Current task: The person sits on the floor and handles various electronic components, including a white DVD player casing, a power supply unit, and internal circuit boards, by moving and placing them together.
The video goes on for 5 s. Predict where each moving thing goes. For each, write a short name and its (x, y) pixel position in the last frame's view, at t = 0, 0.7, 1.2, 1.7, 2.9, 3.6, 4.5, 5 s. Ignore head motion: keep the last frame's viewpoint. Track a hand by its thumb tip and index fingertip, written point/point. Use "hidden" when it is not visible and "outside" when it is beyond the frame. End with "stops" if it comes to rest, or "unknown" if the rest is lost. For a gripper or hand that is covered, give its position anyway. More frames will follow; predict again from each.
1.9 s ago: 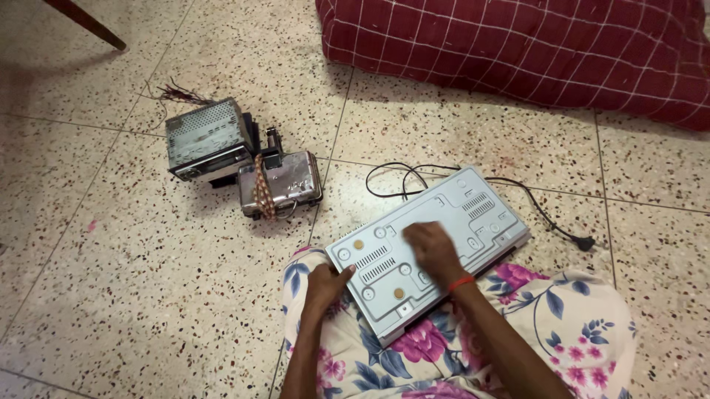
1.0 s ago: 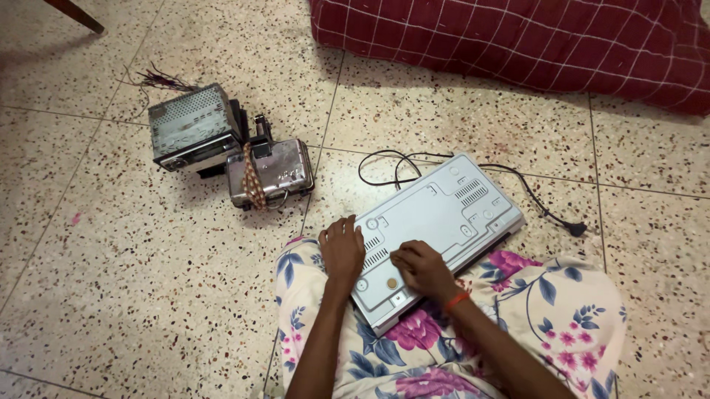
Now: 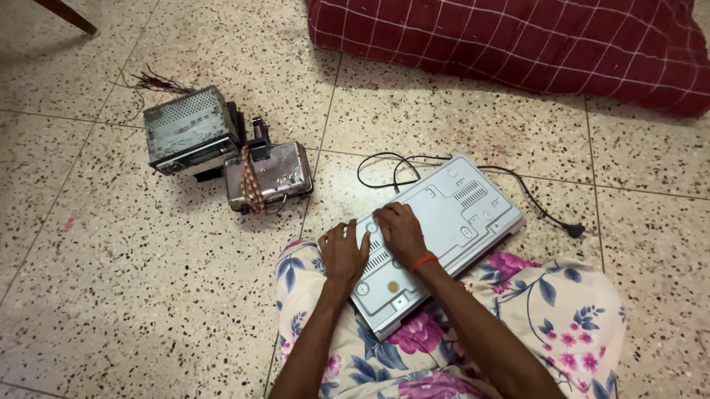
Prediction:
white DVD player with black cord: (426, 242) (427, 244) (427, 226) (436, 187) (437, 187) (427, 183) (435, 189) (435, 189)
small brown cleaning cloth: (392, 249) (390, 232) (419, 226) (419, 198) (405, 208) (396, 211) (426, 227) (403, 232)
left hand: (368, 234)/(353, 219) (372, 225)/(354, 220) (380, 201)/(357, 204) (385, 174)/(373, 167) (383, 208)/(375, 186) (382, 206)/(375, 185) (383, 205)/(376, 185) (375, 208)/(375, 186)
right hand: (378, 219)/(375, 215) (388, 236)/(389, 230) (417, 228)/(418, 222) (416, 200)/(418, 193) (405, 209)/(405, 204) (396, 215)/(395, 207) (429, 229)/(425, 225) (406, 235)/(401, 231)

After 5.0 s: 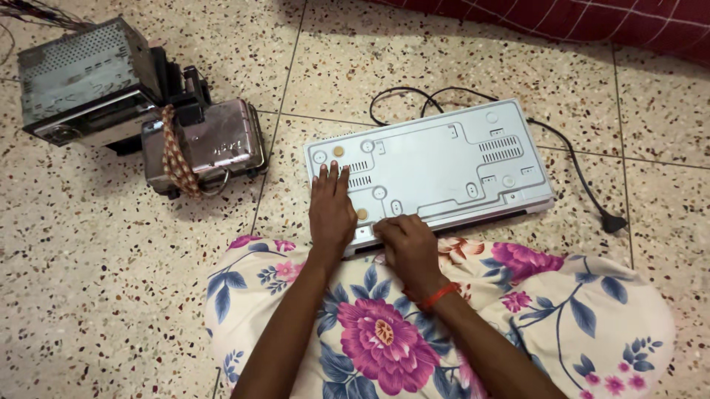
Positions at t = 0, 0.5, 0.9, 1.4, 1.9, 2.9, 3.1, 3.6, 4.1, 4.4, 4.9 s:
small brown cleaning cloth: (379, 231) (381, 231) (399, 227) (414, 224) (420, 216) (414, 208) (409, 205) (392, 209) (391, 206) (384, 194) (379, 191)
left hand: (344, 196)/(345, 168) (345, 199)/(344, 168) (344, 198)/(344, 168) (346, 199)/(349, 172) (353, 197)/(351, 173) (368, 194)/(355, 168) (366, 192)/(358, 168) (364, 192)/(359, 167) stops
right hand: (383, 235)/(377, 229) (387, 240)/(378, 229) (404, 235)/(395, 227) (421, 231)/(413, 224) (425, 221)/(418, 215) (415, 215)/(411, 204) (413, 209)/(406, 200) (398, 217)/(389, 207) (401, 213)/(387, 203) (389, 200)/(382, 190) (384, 194)/(375, 186)

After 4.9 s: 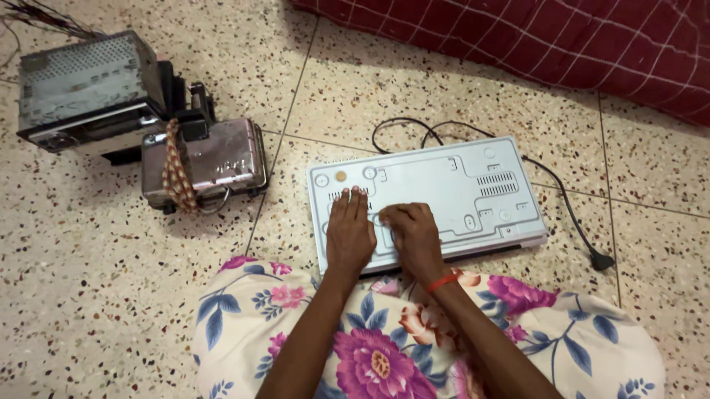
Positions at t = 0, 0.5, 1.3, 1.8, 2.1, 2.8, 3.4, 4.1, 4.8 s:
small brown cleaning cloth: (386, 218) (381, 216) (372, 195) (376, 202) (375, 196) (403, 185) (435, 196) (358, 187) (389, 222)
left hand: (366, 220)/(363, 193) (367, 220)/(360, 197) (362, 221)/(351, 190) (364, 220)/(354, 191) (361, 219)/(352, 192) (361, 215)/(353, 190) (365, 219)/(345, 189) (362, 218)/(345, 189) (364, 217)/(352, 191)
right hand: (391, 222)/(383, 214) (392, 220)/(380, 212) (379, 201)/(370, 193) (374, 177)/(363, 172) (375, 178)/(365, 173) (407, 168)/(397, 164) (441, 158)/(439, 154) (358, 175)/(352, 174) (380, 178)/(378, 174)

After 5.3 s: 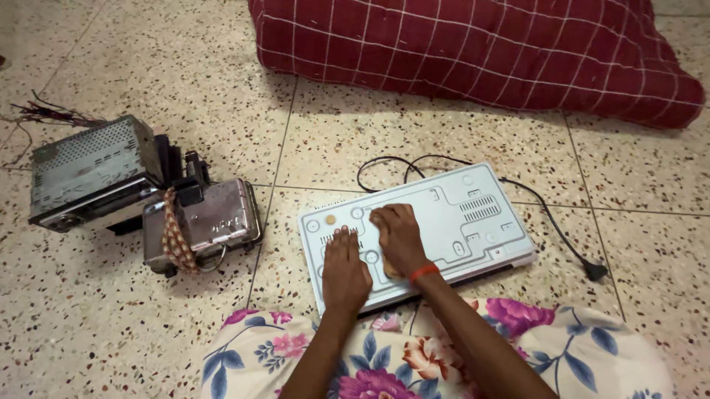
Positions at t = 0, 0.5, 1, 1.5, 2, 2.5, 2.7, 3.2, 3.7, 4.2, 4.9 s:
small brown cleaning cloth: (388, 262) (392, 269) (387, 253) (389, 266) (386, 242) (396, 240) (386, 269) (383, 259) (373, 254) (373, 248) (374, 268)
left hand: (359, 261)/(351, 232) (360, 265)/(358, 234) (360, 261)/(360, 234) (361, 261)/(361, 234) (362, 256)/(359, 234) (360, 252)/(355, 234) (358, 248)/(334, 221) (348, 241)/(342, 223) (342, 240)/(325, 219) stops
right hand: (377, 220)/(375, 216) (380, 225)/(379, 221) (388, 251)/(383, 246) (382, 255)/(383, 251) (383, 239)/(382, 234) (392, 237)/(391, 234) (382, 266)/(381, 263) (378, 257)/(377, 252) (376, 256)/(369, 250) (378, 254)/(370, 250) (379, 273)/(372, 268)

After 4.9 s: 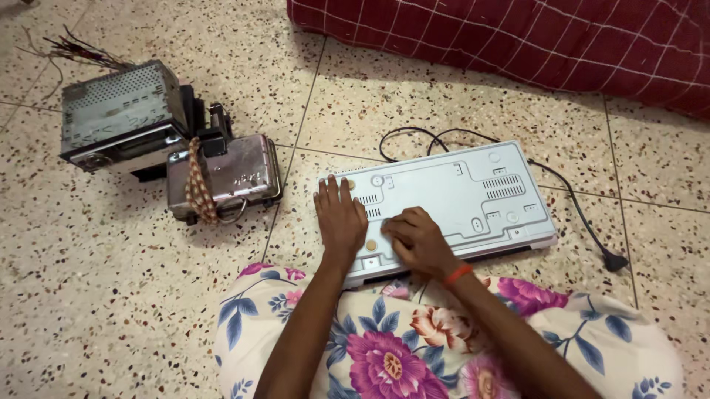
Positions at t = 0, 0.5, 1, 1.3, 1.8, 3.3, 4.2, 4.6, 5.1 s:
small brown cleaning cloth: (387, 231) (413, 244) (451, 255) (421, 262) (416, 242) (389, 221) (385, 179) (381, 198) (396, 183)
left hand: (356, 200)/(343, 180) (356, 201)/(343, 180) (357, 206)/(357, 183) (362, 204)/(358, 184) (378, 203)/(356, 182) (370, 199)/(359, 181) stops
right hand: (392, 236)/(385, 230) (423, 251)/(412, 245) (459, 278)/(445, 256) (437, 271)/(416, 260) (419, 245)/(412, 239) (396, 224)/(385, 217) (385, 166)/(382, 161) (385, 198)/(381, 193) (398, 182)/(393, 180)

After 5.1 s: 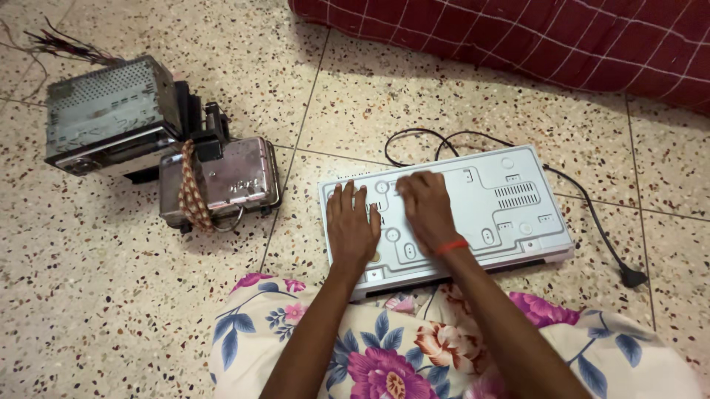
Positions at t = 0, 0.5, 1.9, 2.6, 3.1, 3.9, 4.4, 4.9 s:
small brown cleaning cloth: (403, 191) (425, 212) (416, 229) (416, 279) (498, 256) (509, 242) (494, 229) (509, 237)
left hand: (373, 206)/(362, 189) (381, 208)/(363, 189) (379, 210)/(368, 185) (380, 210)/(370, 185) (384, 205)/(371, 183) (413, 206)/(397, 185) stops
right hand: (405, 190)/(400, 187) (415, 171)/(414, 168) (433, 243)/(413, 227) (432, 298)/(411, 282) (507, 287)/(494, 256) (511, 252)/(503, 244) (501, 232)/(491, 226) (518, 241)/(510, 234)

